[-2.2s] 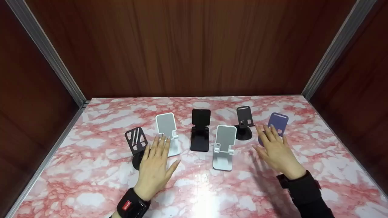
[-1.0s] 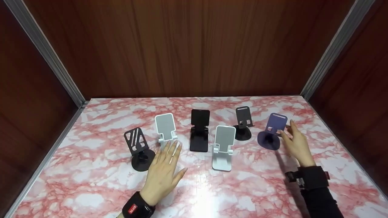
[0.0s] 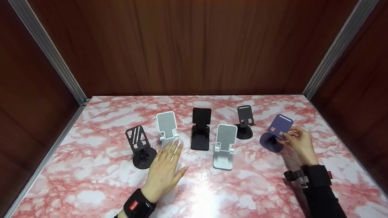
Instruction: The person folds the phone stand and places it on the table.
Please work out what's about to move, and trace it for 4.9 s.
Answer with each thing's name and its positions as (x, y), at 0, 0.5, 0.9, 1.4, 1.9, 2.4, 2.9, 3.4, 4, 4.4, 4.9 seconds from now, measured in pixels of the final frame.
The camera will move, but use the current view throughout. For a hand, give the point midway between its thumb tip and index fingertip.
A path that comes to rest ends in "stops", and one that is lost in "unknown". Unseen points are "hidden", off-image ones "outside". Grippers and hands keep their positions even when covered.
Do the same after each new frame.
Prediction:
purple phone stand with round base: (276, 133) (274, 131) (272, 127) (263, 124) (240, 129) (218, 136) (214, 138) (216, 136) (218, 136) (220, 137) (220, 141)
left hand: (187, 153) (188, 152) (189, 147) (192, 140) (201, 133) (206, 136) (207, 138) (206, 135) stops
right hand: (286, 131) (285, 128) (283, 125) (274, 122) (254, 127) (231, 134) (228, 135) (232, 134) (232, 132) (232, 134) (231, 141)

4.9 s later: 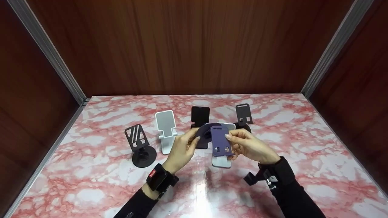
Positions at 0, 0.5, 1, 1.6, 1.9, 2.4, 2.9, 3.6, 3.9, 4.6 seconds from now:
left hand: (206, 132) (206, 133) (207, 131) (208, 132) (209, 134) (209, 135) (214, 137) (214, 139) stops
right hand: (228, 139) (227, 144) (229, 141) (227, 134) (222, 138) (221, 138) (220, 138) (220, 140) stops

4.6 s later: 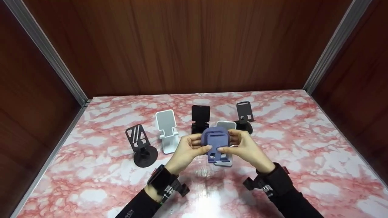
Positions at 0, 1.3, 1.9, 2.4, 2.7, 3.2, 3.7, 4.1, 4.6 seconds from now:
purple phone stand with round base: (216, 144) (215, 146) (222, 145) (235, 142) (246, 141) (261, 139) (268, 139) (275, 140) (278, 141)
left hand: (215, 140) (208, 133) (200, 134) (190, 139) (187, 142) unknown
right hand: (222, 140) (222, 140) (228, 139) (242, 137) (253, 135) (269, 135) (276, 135) (283, 134) (287, 134)

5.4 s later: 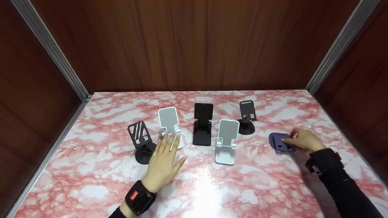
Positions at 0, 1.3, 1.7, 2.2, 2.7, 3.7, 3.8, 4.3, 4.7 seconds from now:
dark gray phone stand with top slot and round base: (247, 117) (247, 117) (247, 117) (247, 117) (245, 122) (263, 109) (262, 109) (249, 114) (236, 124)
left hand: (185, 144) (195, 142) (207, 142) (208, 144) (207, 144) (205, 144) (205, 143) (204, 141) (205, 139)
right hand: (288, 137) (270, 116) (262, 112) (256, 106) (254, 113) (275, 100) (274, 100) (262, 104) (247, 115)

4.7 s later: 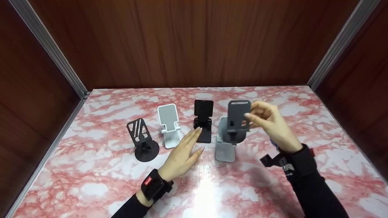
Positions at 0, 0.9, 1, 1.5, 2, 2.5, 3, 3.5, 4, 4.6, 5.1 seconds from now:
dark gray phone stand with top slot and round base: (236, 122) (212, 137) (211, 137) (209, 137) (207, 137) (208, 141) (210, 145) (208, 141) (208, 140) (207, 140) (207, 144)
left hand: (205, 137) (203, 139) (202, 139) (201, 138) (196, 133) (194, 131) (198, 133) (198, 132) (200, 135) (203, 136) (206, 140)
right hand: (248, 112) (225, 131) (226, 132) (226, 134) (223, 137) (222, 140) (220, 144) (221, 138) (220, 132) (217, 136) (216, 139)

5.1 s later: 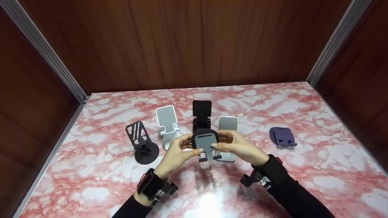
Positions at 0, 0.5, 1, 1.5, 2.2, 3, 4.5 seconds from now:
dark gray phone stand with top slot and round base: (206, 144) (207, 147) (207, 147) (206, 147) (206, 148) (207, 147) (260, 130)
left hand: (205, 140) (205, 143) (206, 143) (205, 143) (204, 144) (205, 141) (190, 139)
right hand: (215, 139) (214, 143) (215, 145) (213, 145) (212, 146) (214, 140) (266, 122)

